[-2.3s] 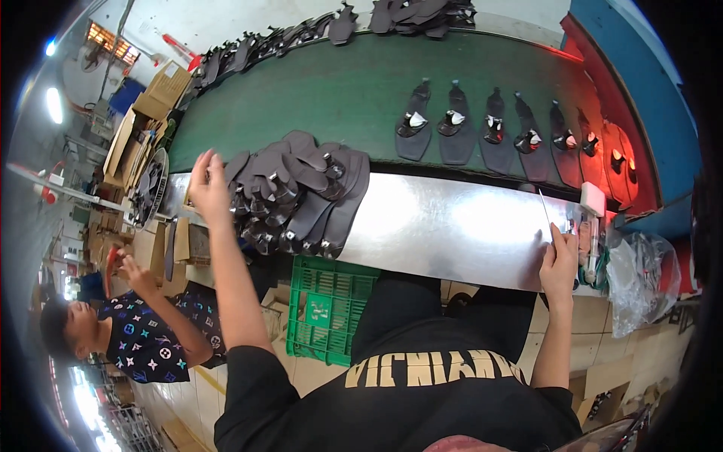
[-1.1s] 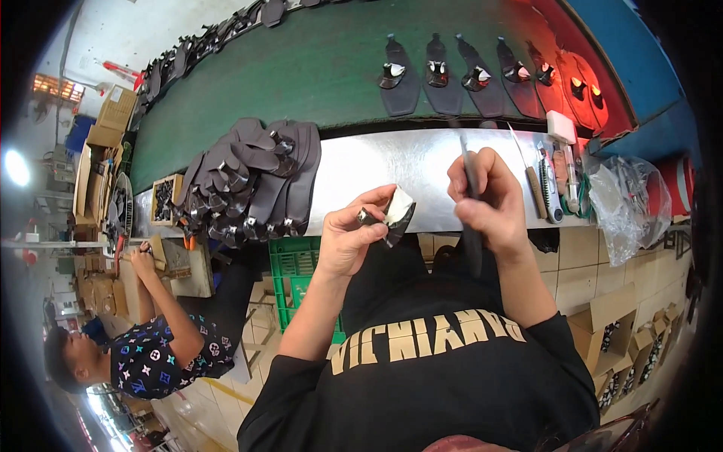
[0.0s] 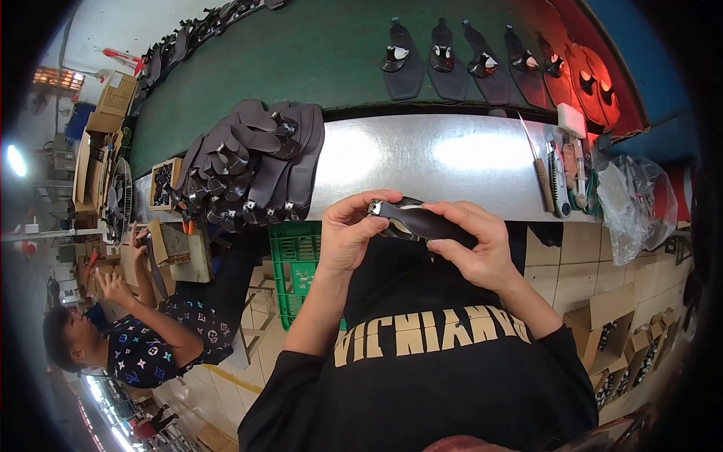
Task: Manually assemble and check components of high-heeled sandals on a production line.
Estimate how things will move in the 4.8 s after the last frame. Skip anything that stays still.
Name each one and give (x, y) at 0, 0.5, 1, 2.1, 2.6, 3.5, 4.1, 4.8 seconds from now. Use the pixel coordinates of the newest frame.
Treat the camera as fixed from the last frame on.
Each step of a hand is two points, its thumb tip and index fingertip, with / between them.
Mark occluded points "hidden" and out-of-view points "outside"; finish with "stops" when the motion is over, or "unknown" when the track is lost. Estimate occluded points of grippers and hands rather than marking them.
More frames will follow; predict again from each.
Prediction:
wooden-handled awl: (537, 162) (537, 162) (537, 162) (537, 162) (537, 162) (532, 148) (427, 212) (417, 223)
black sandal sole: (443, 228) (442, 236) (441, 231) (446, 230) (463, 235) (396, 157) (439, 143) (447, 177)
glossy black heel: (393, 219) (401, 219) (406, 215) (403, 215) (406, 223) (353, 212) (394, 208) (370, 209)
left hand: (384, 222)/(386, 195) (388, 236)/(396, 206) (391, 228)/(407, 198) (392, 211)/(407, 183) (404, 212)/(420, 205) (348, 196)/(359, 186) (384, 177)/(398, 181) (313, 190)/(378, 195)
right hand: (435, 244)/(430, 208) (436, 244)/(427, 209) (431, 239)/(426, 206) (429, 245)/(429, 229) (435, 231)/(447, 226) (530, 165)/(536, 146) (431, 218)/(423, 189) (425, 228)/(416, 225)

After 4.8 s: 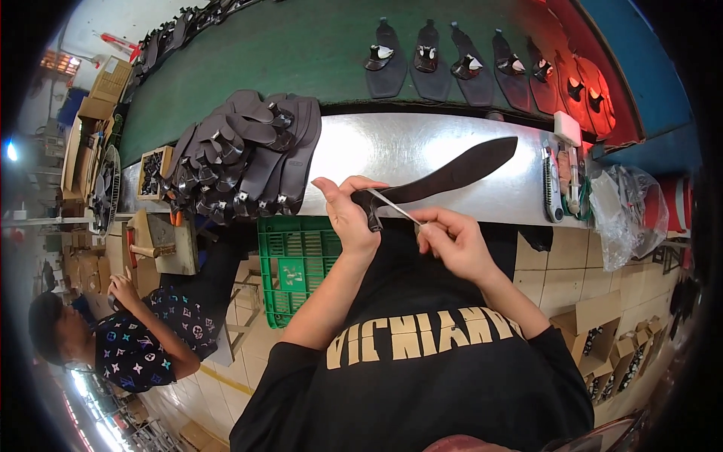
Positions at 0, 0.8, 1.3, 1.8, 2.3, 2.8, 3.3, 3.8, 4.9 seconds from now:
wooden-handled awl: (416, 221) (399, 230) (501, 164) (526, 165) (551, 165) (545, 163) (536, 162) stops
black sandal sole: (446, 177) (321, 130) (167, 102) hidden hidden hidden hidden hidden hidden
glossy black heel: (367, 206) (385, 207) (179, 149) hidden hidden hidden hidden hidden hidden
black sandal sole: (385, 64) (385, 64) (385, 64) (385, 64) (381, 66) (418, 127) (434, 200) (433, 225) (443, 242)
glossy black heel: (378, 56) (378, 56) (378, 56) (378, 56) (380, 61) (443, 97) (386, 203) (384, 211) (387, 221)
left hand: (311, 183)/(377, 191) (353, 167)/(367, 191) (172, 129)/(180, 131) (305, 49)/(293, 41) (359, 58)/(347, 53) (363, 104)/(361, 84) (369, 206)/(369, 180) (372, 215)/(373, 186) (372, 242)/(381, 213)
right hand: (423, 227)/(413, 224) (409, 240)/(409, 238) (507, 174)/(503, 176) (510, 166)/(511, 150) (512, 171)/(522, 145) (482, 175)/(486, 155) (434, 237)/(457, 219) (430, 245)/(424, 206) (432, 249)/(421, 215)

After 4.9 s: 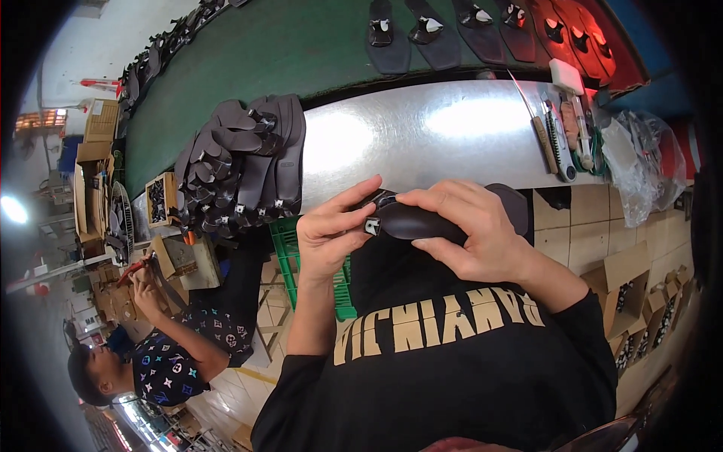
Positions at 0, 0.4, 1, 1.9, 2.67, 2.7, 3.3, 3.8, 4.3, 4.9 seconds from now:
wooden-handled awl: (535, 119) (535, 119) (535, 119) (535, 119) (535, 119) (535, 119) (542, 120) (414, 196) (411, 190) (397, 189)
black sandal sole: (446, 223) (453, 220) (456, 215) (442, 216) (457, 225) (458, 225) (395, 128) (419, 97) (423, 94) (471, 136)
glossy black heel: (381, 212) (386, 219) (390, 211) (382, 210) (393, 228) (391, 229) (350, 202) (383, 188) (385, 189) (418, 204)
left hand: (369, 235)/(371, 206) (370, 238)/(380, 213) (380, 222)/(386, 189) (366, 200)/(381, 174) (396, 215)/(408, 211) (397, 218)/(407, 214) (312, 181)/(308, 159) (343, 153)/(359, 154) (352, 154)/(368, 157) (335, 157)/(350, 153)
right hand: (431, 236)/(412, 202) (422, 238)/(409, 210) (424, 228)/(414, 219) (418, 241)/(416, 224) (424, 222)/(438, 217) (425, 222)/(438, 215) (518, 114)/(523, 89) (421, 200)/(404, 163) (413, 194)/(403, 162) (399, 200)/(379, 175)

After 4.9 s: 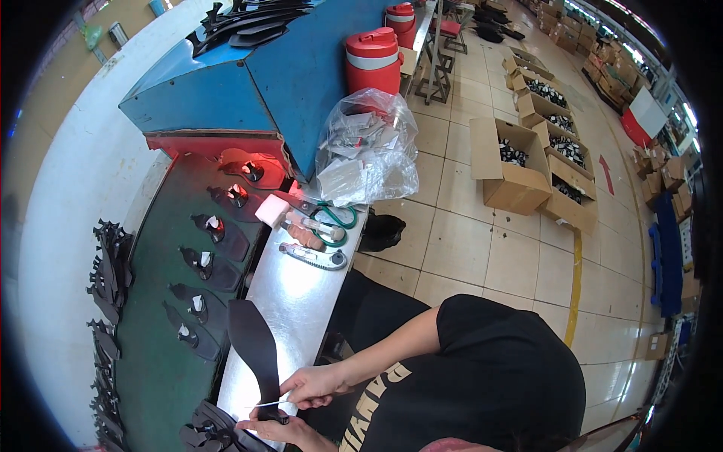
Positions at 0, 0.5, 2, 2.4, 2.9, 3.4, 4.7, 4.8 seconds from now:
wooden-handled awl: (285, 400) (288, 413) (266, 284) (257, 297) (264, 299) stops
black sandal sole: (194, 336) (194, 336) (194, 336) (176, 344) (254, 368) (280, 395) (296, 388) (298, 388)
glossy black heel: (186, 333) (186, 333) (186, 333) (165, 354) (250, 409) (260, 420) (270, 415) (271, 415)
left hand: (242, 421)/(250, 408) (250, 433)/(249, 412) (186, 369)/(174, 372) (174, 350)/(167, 353) (258, 416)/(245, 406) (269, 422)/(251, 412) (288, 420)/(271, 411) (290, 421)/(274, 412)
right hand: (293, 403)/(275, 400) (298, 412)/(299, 410) (281, 284)/(263, 277) (276, 306)/(252, 297) (249, 380)/(245, 358) (291, 406)/(259, 395) (301, 405)/(266, 401) (303, 406)/(269, 400)

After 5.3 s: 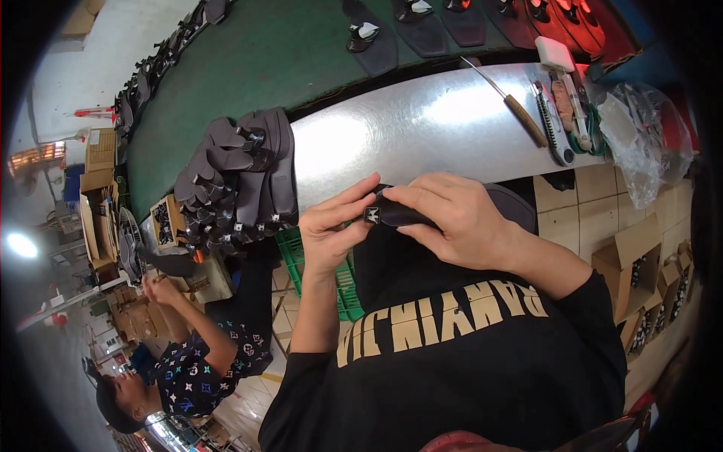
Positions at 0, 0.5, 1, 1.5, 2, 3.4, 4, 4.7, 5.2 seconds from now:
wooden-handled awl: (506, 98) (506, 98) (506, 98) (506, 98) (506, 98) (417, 204) (407, 225) (398, 222) (393, 217)
black sandal sole: (446, 211) (436, 206) (437, 210) (438, 208) (451, 213) (395, 114) (425, 134) (418, 174) (292, 151)
glossy black heel: (380, 206) (382, 200) (379, 207) (379, 202) (380, 219) (368, 204) (366, 209) (339, 223) (367, 210)
left hand: (365, 221)/(370, 194) (373, 213)/(376, 182) (377, 215)/(378, 185) (376, 210)/(378, 180) (374, 210)/(392, 191) (354, 170)/(370, 169) (320, 188)/(365, 185) (280, 232)/(352, 198) (325, 175)/(352, 197)
right hand: (410, 226)/(397, 193) (413, 213)/(398, 183) (415, 234)/(405, 216) (411, 231)/(410, 217) (421, 221)/(421, 198) (431, 208)/(410, 170) (412, 230)/(398, 190) (410, 231)/(404, 224) (403, 224)/(403, 219)

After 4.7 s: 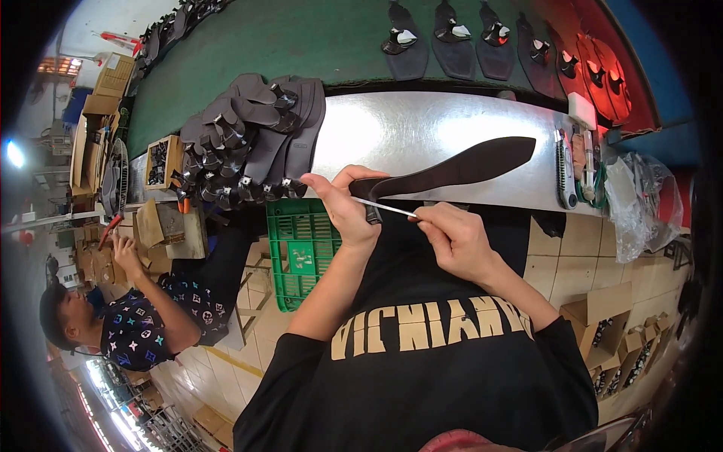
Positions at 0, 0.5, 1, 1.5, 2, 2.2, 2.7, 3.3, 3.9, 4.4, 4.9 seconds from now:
wooden-handled awl: (413, 215) (410, 208) (441, 188) (535, 134) (532, 140) (535, 134) (537, 141) stops
black sandal sole: (454, 171) (332, 118) (275, 98) hidden hidden hidden hidden hidden hidden hidden hidden
glossy black heel: (367, 195) (388, 195) (305, 173) hidden hidden hidden hidden hidden hidden hidden hidden
black sandal sole: (404, 47) (404, 47) (404, 47) (404, 47) (404, 47) (399, 38) (497, 163) (450, 211) stops
glossy black heel: (398, 41) (398, 41) (398, 41) (398, 41) (398, 42) (400, 40) (437, 188) (400, 197) (405, 199) stops
left hand: (300, 190)/(377, 179) (353, 152)/(375, 180) (245, 127)/(278, 133) (151, 102)/(130, 105) (403, 49)/(388, 37) (402, 48)/(393, 36) (421, 190)/(427, 170) (388, 202)/(390, 169) (392, 206)/(393, 175) stops
right hand: (423, 226)/(420, 217) (418, 218)/(419, 213) (447, 197)/(445, 195) (541, 150)/(539, 133) (536, 157)/(538, 131) (534, 154)/(538, 129) (511, 163)/(487, 134) (442, 231)/(444, 189) stops

